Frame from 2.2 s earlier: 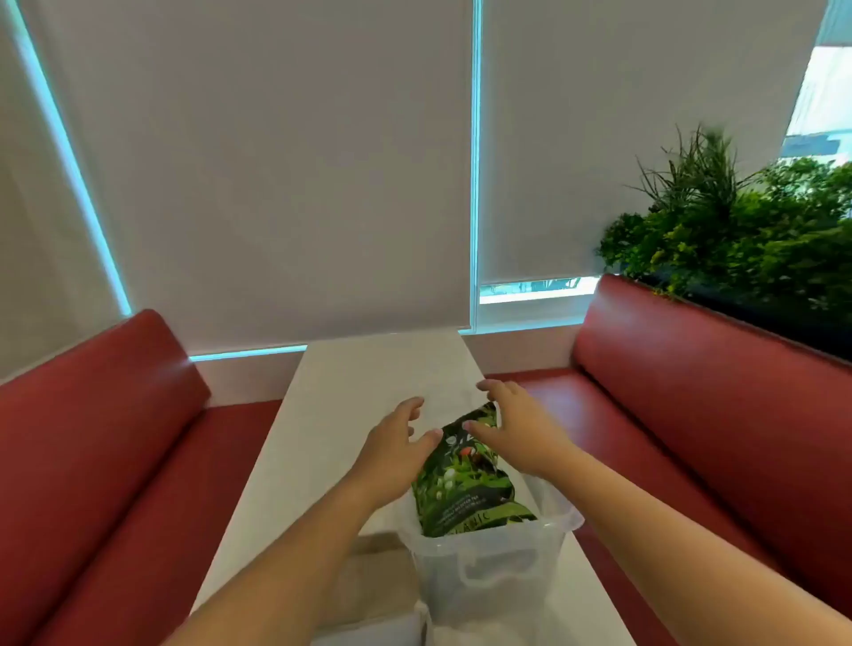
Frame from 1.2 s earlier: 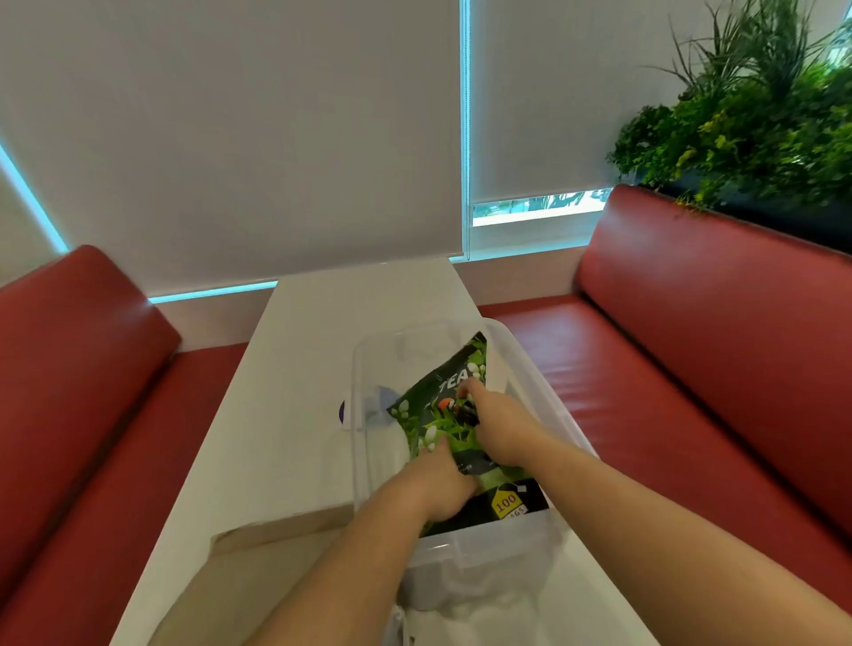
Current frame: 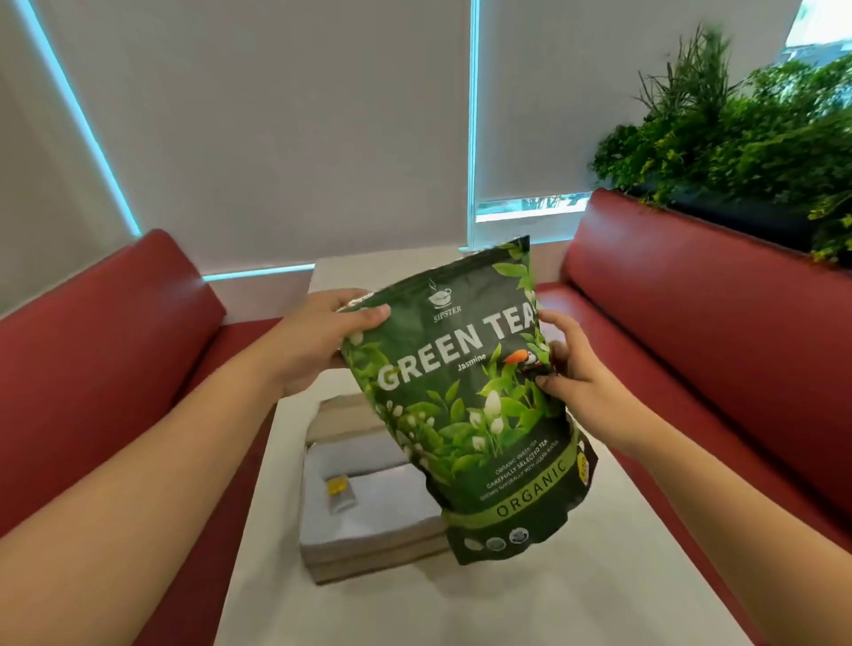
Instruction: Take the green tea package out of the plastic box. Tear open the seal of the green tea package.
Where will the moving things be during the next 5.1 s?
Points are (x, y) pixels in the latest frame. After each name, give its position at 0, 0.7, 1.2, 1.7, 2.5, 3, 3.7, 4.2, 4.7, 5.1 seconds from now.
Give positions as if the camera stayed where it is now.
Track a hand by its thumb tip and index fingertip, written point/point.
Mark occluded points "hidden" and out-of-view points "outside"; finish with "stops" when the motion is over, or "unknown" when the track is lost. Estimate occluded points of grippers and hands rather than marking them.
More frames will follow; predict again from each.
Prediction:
green tea pouch: (473, 406) (529, 485) (576, 485) (588, 498) (583, 493) (601, 483) (597, 438) (625, 456) (617, 455) (578, 354)
left hand: (392, 312)/(397, 310) (487, 437)/(493, 429) (564, 388)/(548, 420) (578, 380)/(576, 426) (587, 394)/(597, 423) (577, 392)/(568, 424) (496, 371)/(482, 380) (568, 376)/(542, 327) (561, 376)/(559, 392) (499, 265)/(509, 289)
right hand: (542, 381)/(528, 314) (574, 459)/(545, 423) (577, 393)/(577, 395) (576, 387)/(576, 416) (573, 401)/(587, 425) (606, 381)/(631, 406) (669, 355)/(707, 373) (642, 367)/(667, 383) (679, 432)/(635, 426) (651, 277)/(605, 291)

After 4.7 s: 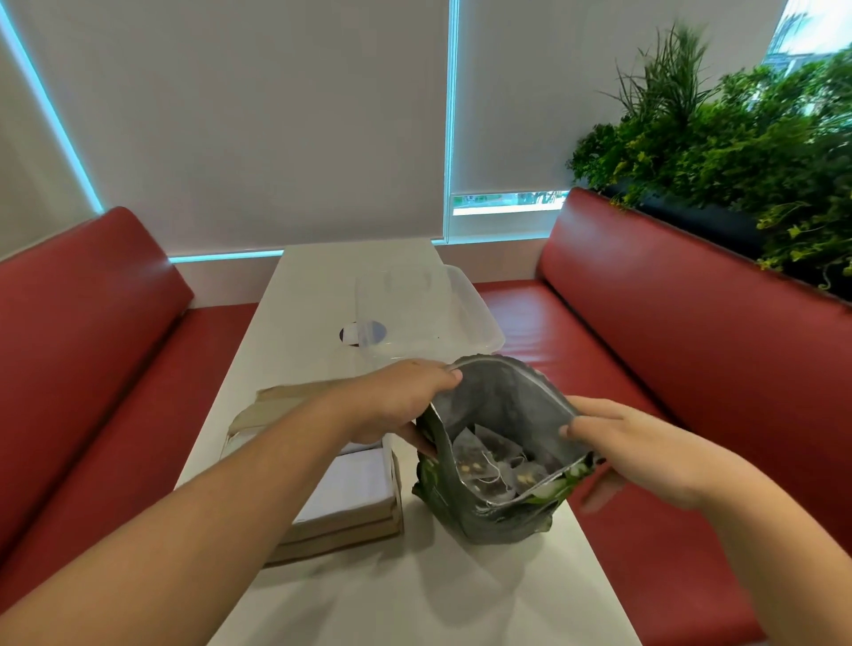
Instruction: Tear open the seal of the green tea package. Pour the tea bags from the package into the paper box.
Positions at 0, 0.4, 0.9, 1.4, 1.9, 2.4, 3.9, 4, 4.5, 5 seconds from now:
green tea pouch: (501, 453) (432, 353) (247, 293) (285, 360) (281, 361) (290, 362) (286, 346) (289, 353) (287, 366) (296, 367)
handful of pyramid tea bags: hidden hidden hidden hidden hidden hidden (310, 406) (306, 409) (297, 479) (305, 475)
left hand: (458, 373)/(462, 389) (370, 258)/(390, 283) (211, 236)/(234, 249) (251, 336)/(273, 327) (249, 336)/(249, 329) (258, 346)/(297, 319) (251, 323)/(291, 293) (254, 331)/(293, 303) (248, 348)/(286, 313) (255, 355)/(297, 321)
right hand: (559, 433)/(519, 425) (514, 277)/(464, 289) (296, 257)/(261, 260) (323, 343)/(297, 331) (285, 436)/(280, 396) (289, 416)/(264, 391) (310, 474)/(292, 453) (313, 475)/(296, 458) (301, 465)/(307, 467) (300, 420)/(276, 370)

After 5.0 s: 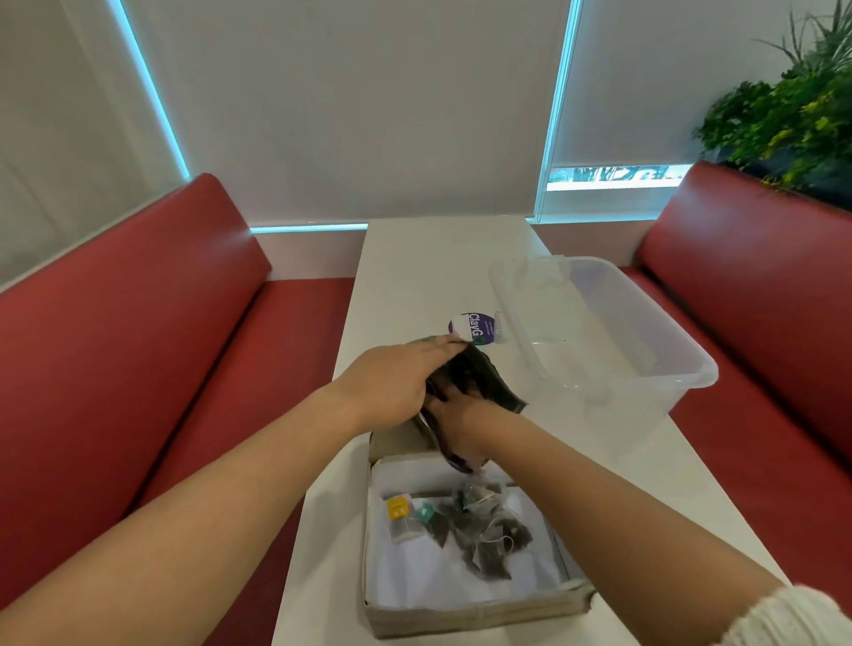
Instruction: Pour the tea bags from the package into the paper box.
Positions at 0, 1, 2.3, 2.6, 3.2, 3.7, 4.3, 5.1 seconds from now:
green tea pouch: (469, 393) (458, 378) (456, 403) (460, 395) (464, 364) (457, 357) (431, 373) (448, 374)
handful of pyramid tea bags: hidden (468, 441) (463, 533) (466, 538) hidden hidden hidden hidden
handful of pyramid tea bags: hidden hidden hidden hidden hidden hidden (445, 396) (482, 492)
left hand: (418, 374)/(468, 334) (407, 364)/(457, 318) (406, 373)/(456, 339) (409, 371)/(459, 332) (408, 346)/(462, 312) (408, 343)/(460, 310) (409, 354)/(458, 322) (401, 347)/(449, 316)
right hand: (452, 448)/(418, 383) (486, 475)/(472, 456) (483, 524)/(465, 515) (481, 501)/(468, 486) (412, 380)/(412, 345) (418, 379)/(419, 368) (447, 401)/(427, 380) (470, 508)/(457, 483)

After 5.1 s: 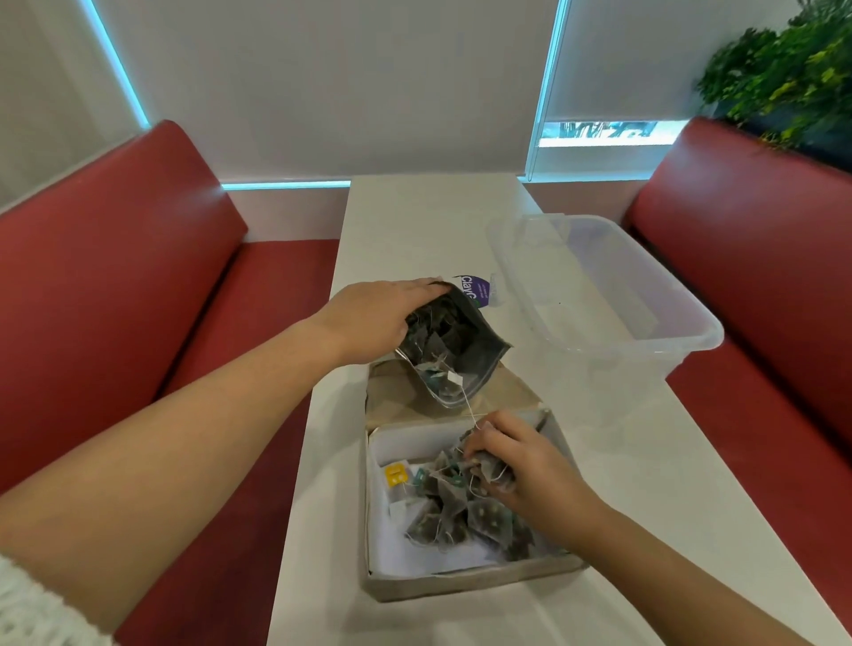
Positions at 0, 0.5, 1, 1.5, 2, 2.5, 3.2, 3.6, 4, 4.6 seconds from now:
green tea pouch: (450, 341) (452, 340) (452, 329) (453, 318) (445, 319) (451, 328) (456, 332) (450, 325) (463, 321) (457, 311)
handful of pyramid tea bags: (487, 461) (509, 509) hidden hidden hidden hidden hidden hidden hidden hidden
handful of pyramid tea bags: hidden hidden hidden hidden (448, 363) (425, 504) (419, 506) (420, 498) hidden hidden
left hand: (400, 313)/(451, 278) (407, 317)/(456, 281) (400, 305)/(452, 269) (403, 298)/(452, 258) (403, 310)/(451, 264) (402, 311)/(445, 269) (403, 316)/(447, 276) (404, 314)/(449, 273) (409, 303)/(463, 270) (410, 293)/(461, 258)
right hand: (475, 477)/(462, 453) (468, 411)/(442, 376) (406, 346)/(407, 316) (406, 344)/(408, 327) (460, 371)/(448, 369) (424, 523)/(408, 493) (434, 492)/(421, 481) (444, 381)/(429, 372) (404, 341)/(409, 317) (409, 340)/(412, 333)

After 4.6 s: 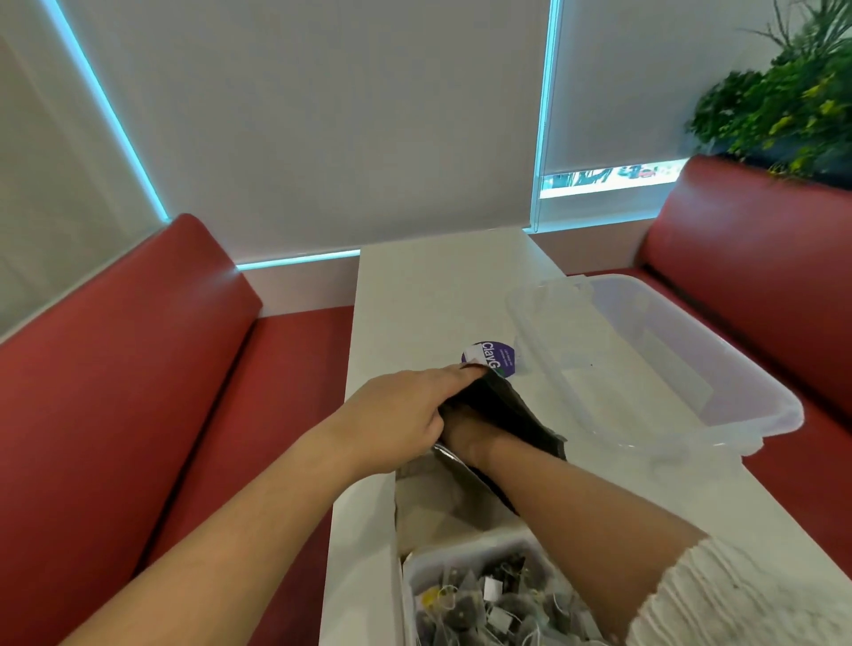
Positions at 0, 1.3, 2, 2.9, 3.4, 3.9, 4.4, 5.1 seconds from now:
green tea pouch: (493, 416) (493, 440) (486, 419) (490, 410) (487, 414) (491, 429) stops
handful of pyramid tea bags: hidden (524, 582) (525, 606) hidden hidden hidden hidden hidden
handful of pyramid tea bags: hidden hidden hidden hidden (479, 482) (496, 607) (489, 641) outside
left hand: (437, 399)/(490, 354) (439, 419)/(484, 373) (443, 412)/(485, 369) (442, 399)/(492, 354) (443, 408)/(488, 365) (438, 406)/(481, 366) (438, 415)/(480, 370) (430, 419)/(475, 372)
right hand: (436, 432)/(438, 421) (513, 584)/(507, 541) (474, 457)/(457, 423) (452, 435)/(451, 429) (496, 491)/(484, 478) outside/(481, 618) outside/(465, 636) (543, 626)/(538, 633)

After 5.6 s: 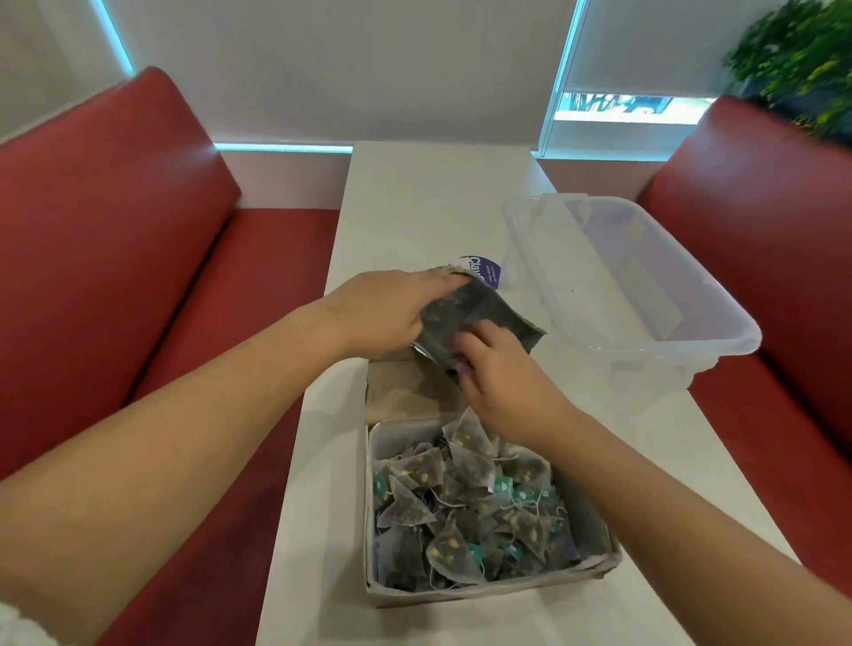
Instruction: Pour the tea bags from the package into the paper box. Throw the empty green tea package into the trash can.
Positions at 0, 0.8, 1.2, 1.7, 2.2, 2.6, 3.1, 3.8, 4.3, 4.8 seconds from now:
green tea pouch: (469, 320) (481, 330) (483, 334) (477, 326) (473, 320) (449, 319) (442, 228) (442, 409) (597, 278) (649, 144)
handful of pyramid tea bags: (462, 360) (496, 411) (467, 492) (486, 512) (483, 518) hidden hidden hidden hidden hidden
left hand: (421, 307)/(476, 267) (429, 308)/(480, 267) (427, 312)/(477, 268) (416, 308)/(469, 261) (410, 305)/(460, 261) (388, 300)/(438, 295) (329, 189)/(342, 172) outside (452, 494)/(467, 443) (548, 455)/(540, 383)
right hand: (462, 366)/(449, 346) (503, 430)/(478, 407) (475, 522)/(449, 491) (505, 531)/(488, 537) (520, 411)/(524, 396) (519, 318)/(511, 314) (550, 198)/(586, 83) (624, 423)/(641, 431) (688, 561)/(707, 370) (749, 436)/(756, 429)

